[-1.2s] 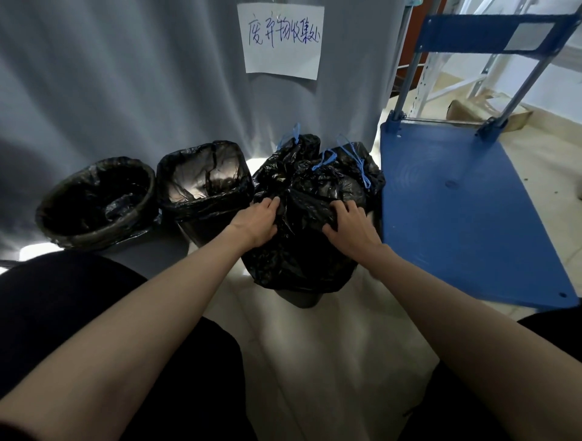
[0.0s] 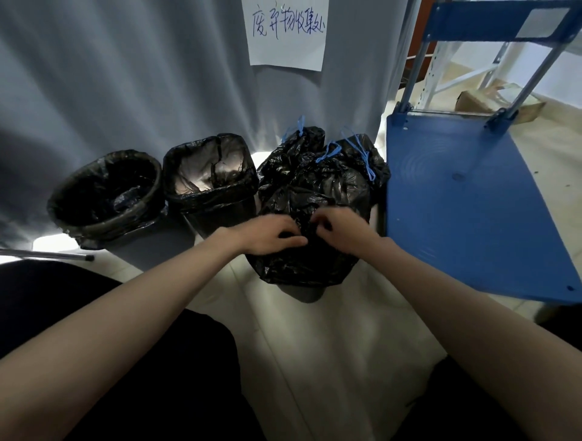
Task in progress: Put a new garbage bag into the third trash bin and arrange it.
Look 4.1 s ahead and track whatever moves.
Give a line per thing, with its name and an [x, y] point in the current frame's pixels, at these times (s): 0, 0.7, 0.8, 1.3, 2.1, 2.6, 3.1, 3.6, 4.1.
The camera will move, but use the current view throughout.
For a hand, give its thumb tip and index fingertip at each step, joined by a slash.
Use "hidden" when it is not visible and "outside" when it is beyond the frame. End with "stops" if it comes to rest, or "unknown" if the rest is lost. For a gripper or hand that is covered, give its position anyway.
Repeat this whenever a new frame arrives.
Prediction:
black garbage bag liner: [302, 247] [308, 245] [309, 245] [309, 243] [320, 244] [317, 245] [307, 242] [292, 253] [219, 266]
gray trash bin: [302, 277] [302, 277] [302, 277] [302, 277] [302, 277] [302, 277] [304, 281] [296, 292] [235, 300]
left hand: [306, 240]/[299, 239] [302, 250]/[296, 232] [307, 243]/[304, 228] [285, 272]/[284, 262] [345, 207]/[357, 200] [336, 216]/[350, 193] [267, 222]/[281, 184] [245, 249]/[246, 206] [169, 272]/[158, 233]
right hand: [318, 226]/[313, 217] [321, 244]/[330, 230] [318, 236]/[325, 229] [316, 284]/[336, 275] [368, 228]/[367, 220] [364, 203]/[368, 205] [344, 237]/[358, 214] [325, 248]/[330, 217] [256, 244]/[251, 215]

